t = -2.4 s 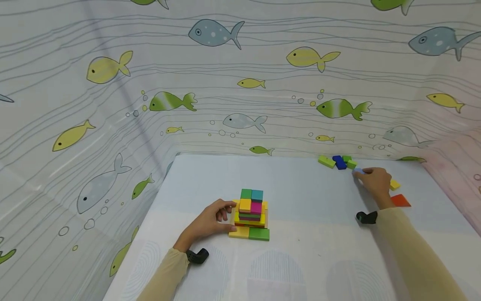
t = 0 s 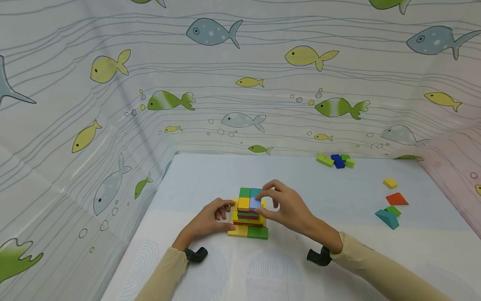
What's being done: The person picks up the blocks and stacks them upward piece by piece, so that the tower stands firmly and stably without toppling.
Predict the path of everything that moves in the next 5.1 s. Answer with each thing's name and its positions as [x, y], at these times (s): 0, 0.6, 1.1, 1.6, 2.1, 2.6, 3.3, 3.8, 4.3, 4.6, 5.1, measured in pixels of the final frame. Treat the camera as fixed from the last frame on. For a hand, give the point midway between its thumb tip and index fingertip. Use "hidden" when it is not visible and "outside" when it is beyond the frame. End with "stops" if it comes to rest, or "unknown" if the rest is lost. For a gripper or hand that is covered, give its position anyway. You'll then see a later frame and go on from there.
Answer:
yellow square block: [390, 182] [390, 182] [392, 180] [389, 181] [368, 171] [333, 165] [282, 174] [251, 187] [246, 190] stops
right hand: [253, 207] [328, 177] [389, 180] [391, 184] [367, 170] [331, 166] [278, 176] [246, 191] [241, 192] [270, 170] [343, 155]

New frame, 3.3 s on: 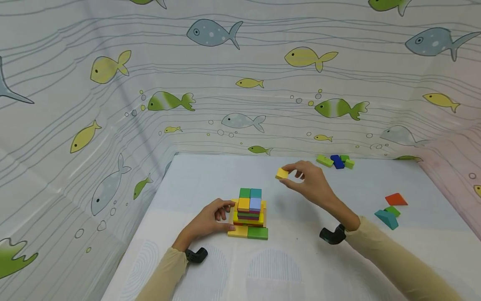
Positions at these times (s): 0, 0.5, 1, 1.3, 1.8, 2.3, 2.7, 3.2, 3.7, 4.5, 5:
yellow square block: [282, 174] [251, 187] [246, 190] stops
lime green square block: [349, 164] [349, 164] [349, 164] [349, 164] [348, 165] [347, 165] [347, 170] [326, 166] [289, 175] [258, 190] [256, 191]
right hand: [278, 177] [246, 191] [241, 192] [270, 170] [342, 156] [347, 168] [346, 172] [325, 169] [288, 178] [256, 193] [273, 190]

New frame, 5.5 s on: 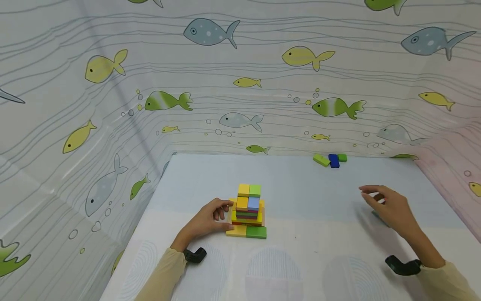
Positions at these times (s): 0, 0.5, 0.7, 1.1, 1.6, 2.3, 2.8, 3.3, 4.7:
green square block: [391, 209] [390, 209] [387, 208] [383, 200] [346, 188] [294, 187] [262, 193] [244, 200] [243, 200]
right hand: [358, 193] [392, 211] [391, 212] [384, 204] [346, 191] [294, 190] [260, 198] [243, 205] [340, 161]

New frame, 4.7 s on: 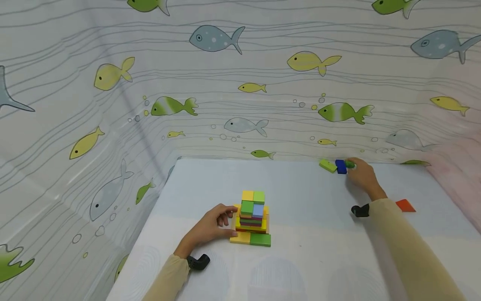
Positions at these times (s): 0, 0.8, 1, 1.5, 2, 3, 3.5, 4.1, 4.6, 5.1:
green square block: [350, 164] [352, 171] [351, 173] [336, 172] [309, 179] [266, 204] [260, 206] stops
right hand: [347, 166] [348, 173] [350, 175] [333, 175] [307, 182] [263, 209] [257, 212] [269, 192] [313, 168] [329, 170]

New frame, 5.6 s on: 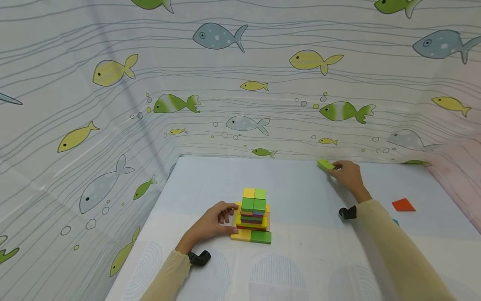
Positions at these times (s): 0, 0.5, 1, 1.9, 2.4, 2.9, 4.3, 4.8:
long lime green block: [326, 166] [314, 161] [287, 169] [255, 191] stops
long dark blue block: [343, 167] [343, 167] [343, 167] [343, 167] [343, 167] [343, 167] [343, 168] [328, 166]
right hand: [328, 169] [316, 165] [290, 174] [259, 194] [259, 193] [300, 168] [345, 172] [330, 168]

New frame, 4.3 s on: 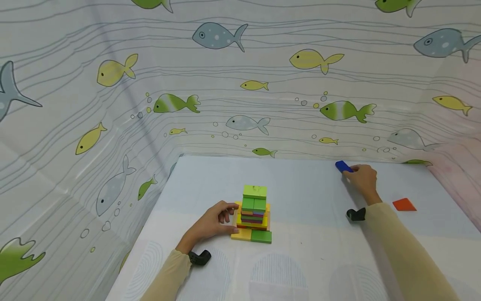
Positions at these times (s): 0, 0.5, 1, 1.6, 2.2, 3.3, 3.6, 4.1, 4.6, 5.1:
long dark blue block: [343, 167] [328, 166] [307, 170] [275, 188] [257, 201] stops
red-orange trapezoid block: [404, 205] [404, 205] [404, 205] [404, 205] [404, 205] [404, 205] [404, 205] [404, 204] [400, 203] [394, 192]
right hand: [345, 172] [330, 168] [309, 174] [279, 193] [260, 209] [302, 188] [357, 184] [404, 203] [407, 206] [397, 197]

